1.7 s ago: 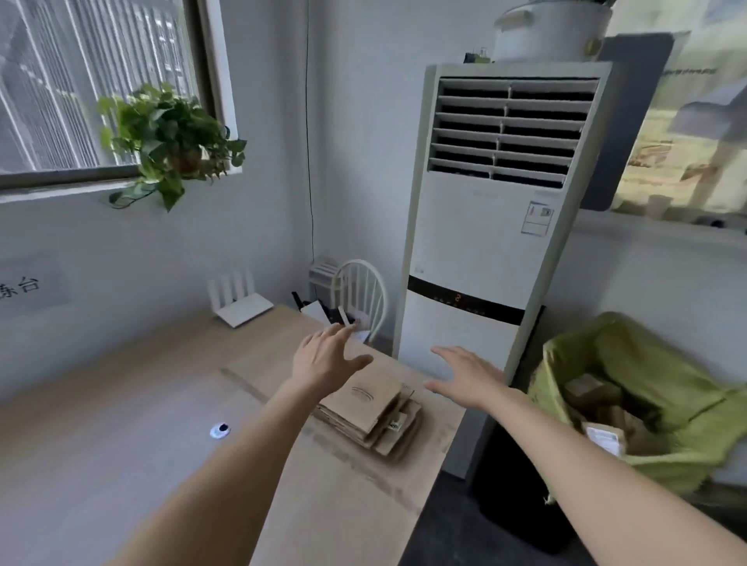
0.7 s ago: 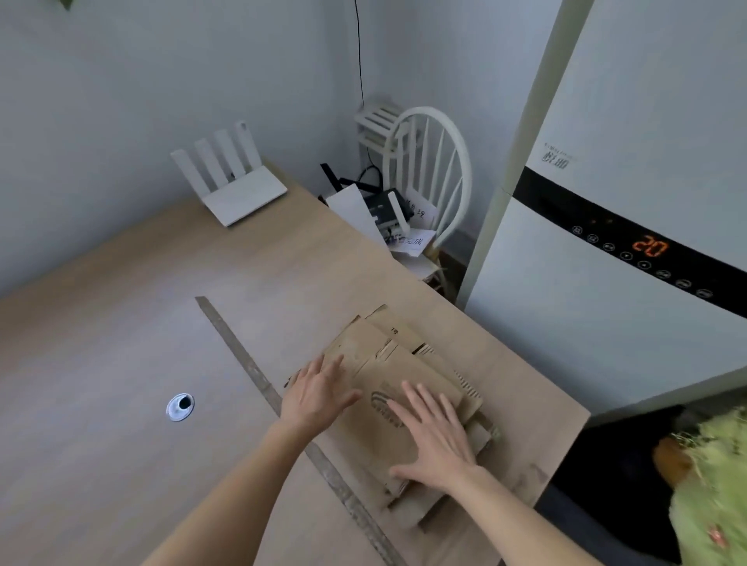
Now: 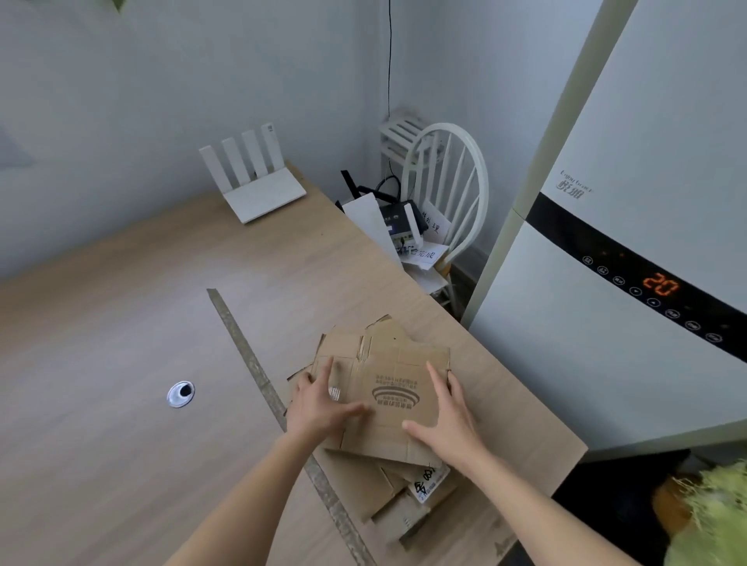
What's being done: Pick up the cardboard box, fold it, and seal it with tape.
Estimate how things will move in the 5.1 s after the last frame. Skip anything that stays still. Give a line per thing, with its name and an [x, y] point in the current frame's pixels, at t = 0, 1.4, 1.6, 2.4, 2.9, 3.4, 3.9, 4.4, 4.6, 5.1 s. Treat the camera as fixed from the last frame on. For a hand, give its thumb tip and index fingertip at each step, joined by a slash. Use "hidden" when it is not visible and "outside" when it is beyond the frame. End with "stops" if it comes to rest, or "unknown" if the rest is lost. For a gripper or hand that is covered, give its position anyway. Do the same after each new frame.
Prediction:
brown cardboard box with printed logo: [385, 399] outside outside outside outside outside outside outside stops
left hand: [371, 404]/[330, 354] outside outside outside outside outside outside outside outside outside
right hand: [400, 424]/[431, 359] outside outside outside outside outside outside outside outside outside

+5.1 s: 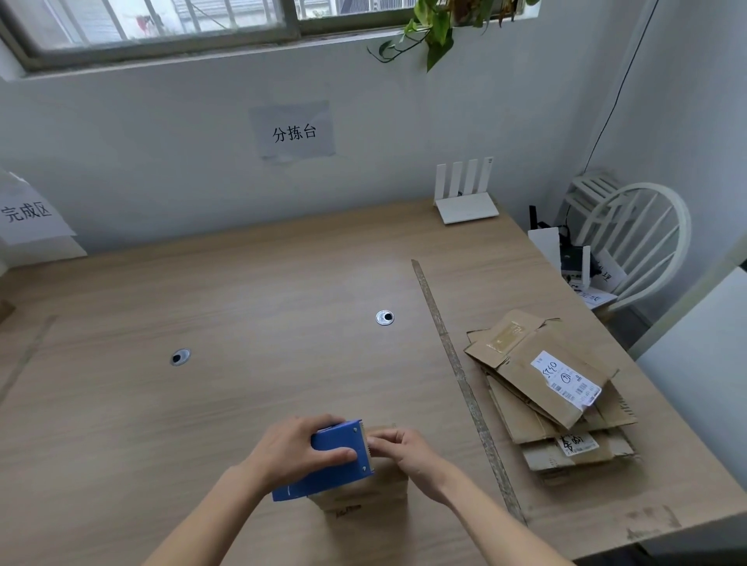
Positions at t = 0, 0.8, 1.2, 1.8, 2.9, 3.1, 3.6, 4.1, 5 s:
brown cardboard box with printed logo: [362, 489] [362, 489] [362, 489] [362, 489] [352, 465] [339, 462] [308, 471] stops
blue tape dispenser with yellowish roll: [324, 459] [363, 449] [353, 451] [332, 450] [288, 454] [249, 463] [234, 462] [230, 471] [243, 497]
left hand: [355, 448]/[353, 423] [393, 440]/[370, 423] [384, 443]/[364, 427] [364, 440]/[353, 419] [321, 443]/[307, 428] [285, 448]/[275, 436] [271, 446]/[260, 434] [266, 457]/[254, 449] [262, 484]/[250, 474]
right hand: [366, 437]/[354, 439] [411, 446]/[410, 439] [408, 453]/[411, 445] [389, 456]/[396, 447] [368, 447]/[379, 435] [369, 449]/[379, 432] [341, 460]/[334, 431] [337, 490]/[324, 442] [342, 485]/[325, 439]

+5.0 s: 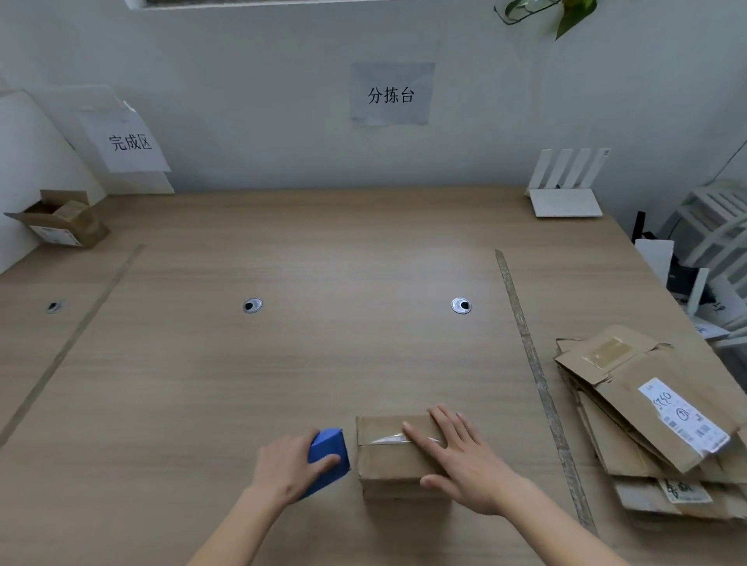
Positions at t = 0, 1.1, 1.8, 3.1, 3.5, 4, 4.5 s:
brown cardboard box with printed logo: [400, 456] [410, 453] [406, 429] stops
blue tape dispenser with yellowish roll: [319, 460] [294, 469] [301, 463] [337, 413] [327, 457] [320, 478] [346, 472]
left hand: [335, 451]/[320, 437] [380, 415]/[380, 431] [343, 457]/[319, 421] [351, 405]/[352, 364] [355, 430]/[352, 396] [351, 453]/[339, 433] [366, 452]/[349, 437]
right hand: [421, 474]/[408, 422] [437, 484]/[423, 436] [404, 478]/[417, 415] [388, 364]/[364, 382] [449, 409]/[450, 419] [474, 439]/[477, 452] [438, 452]/[434, 451]

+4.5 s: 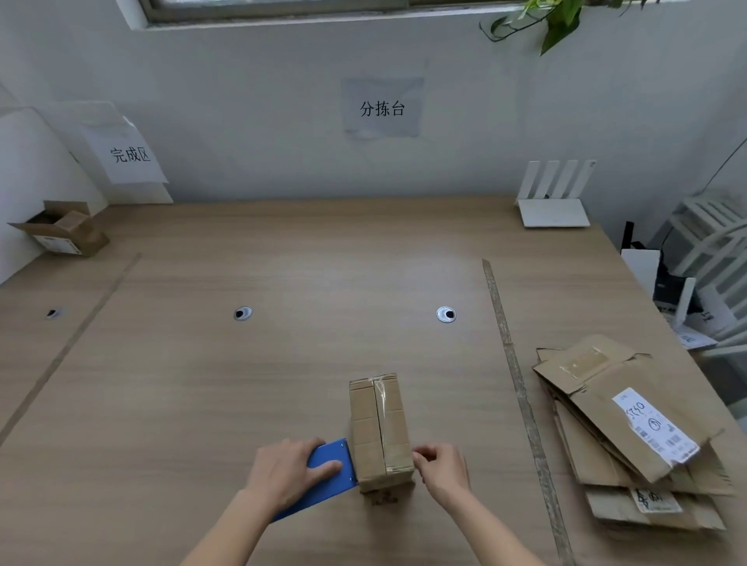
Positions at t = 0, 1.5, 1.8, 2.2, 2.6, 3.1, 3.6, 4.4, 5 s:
brown cardboard box with printed logo: [381, 433] [381, 427] [402, 448] [409, 438] [394, 431] stops
blue tape dispenser with yellowish roll: [315, 477] [290, 479] [290, 482] [283, 483] [283, 483] [292, 480] [291, 482] [273, 477] [310, 464]
left hand: [338, 458]/[325, 443] [318, 483]/[310, 444] [328, 497]/[310, 450] [388, 446]/[382, 399] [390, 455]/[384, 414] [327, 483]/[300, 449] [304, 496]/[308, 458] [329, 457]/[328, 420] [350, 454]/[346, 425]
right hand: [411, 460]/[408, 458] [394, 477]/[405, 398] [455, 448]/[406, 401] [440, 457]/[451, 416] [405, 451]/[410, 404] [407, 443]/[419, 407] [353, 445]/[352, 406] [416, 453]/[418, 463] [429, 467]/[429, 475]

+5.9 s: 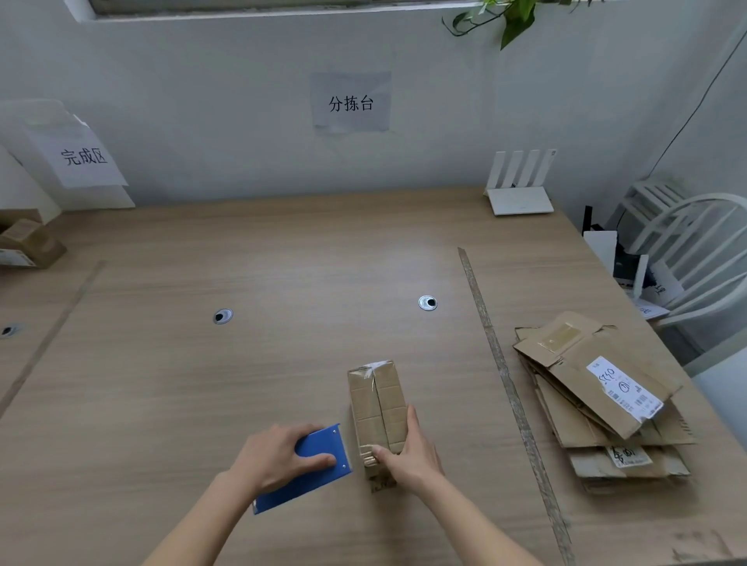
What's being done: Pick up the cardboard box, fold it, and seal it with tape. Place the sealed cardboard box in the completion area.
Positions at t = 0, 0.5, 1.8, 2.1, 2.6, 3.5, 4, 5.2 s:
brown cardboard box with printed logo: [378, 415] [379, 416] [388, 411] [394, 365] [391, 290] [231, 275] outside outside
blue tape dispenser with yellowish roll: [306, 467] [333, 465] [300, 469] stops
left hand: [333, 456]/[333, 433] [355, 457]/[332, 448] [385, 422]/[384, 423] [380, 398]/[370, 359] [354, 302]/[356, 306] [197, 305]/[147, 277] outside outside
right hand: [372, 444]/[416, 400] [375, 445]/[414, 401] [403, 417]/[414, 414] [400, 367]/[411, 351] [417, 306]/[419, 292] [253, 305]/[261, 240] outside outside

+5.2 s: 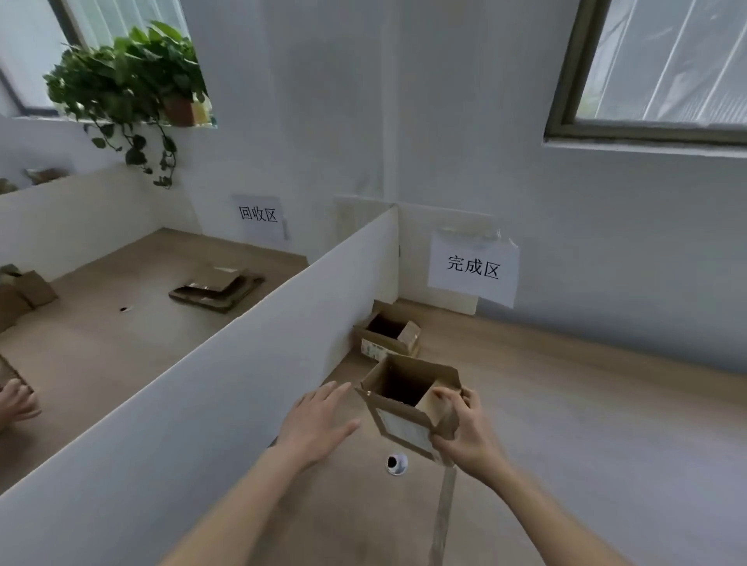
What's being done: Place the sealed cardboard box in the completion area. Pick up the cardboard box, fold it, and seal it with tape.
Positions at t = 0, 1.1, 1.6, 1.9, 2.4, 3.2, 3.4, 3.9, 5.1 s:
brown cardboard box with printed logo: [411, 406] [371, 368] [371, 368] [371, 368] hidden hidden hidden hidden hidden
left hand: [358, 417]/[347, 379] [350, 385]/[344, 358] [602, 409]/[583, 345] outside unknown
right hand: [431, 439]/[435, 393] [405, 382]/[413, 350] [665, 430]/[688, 367] unknown

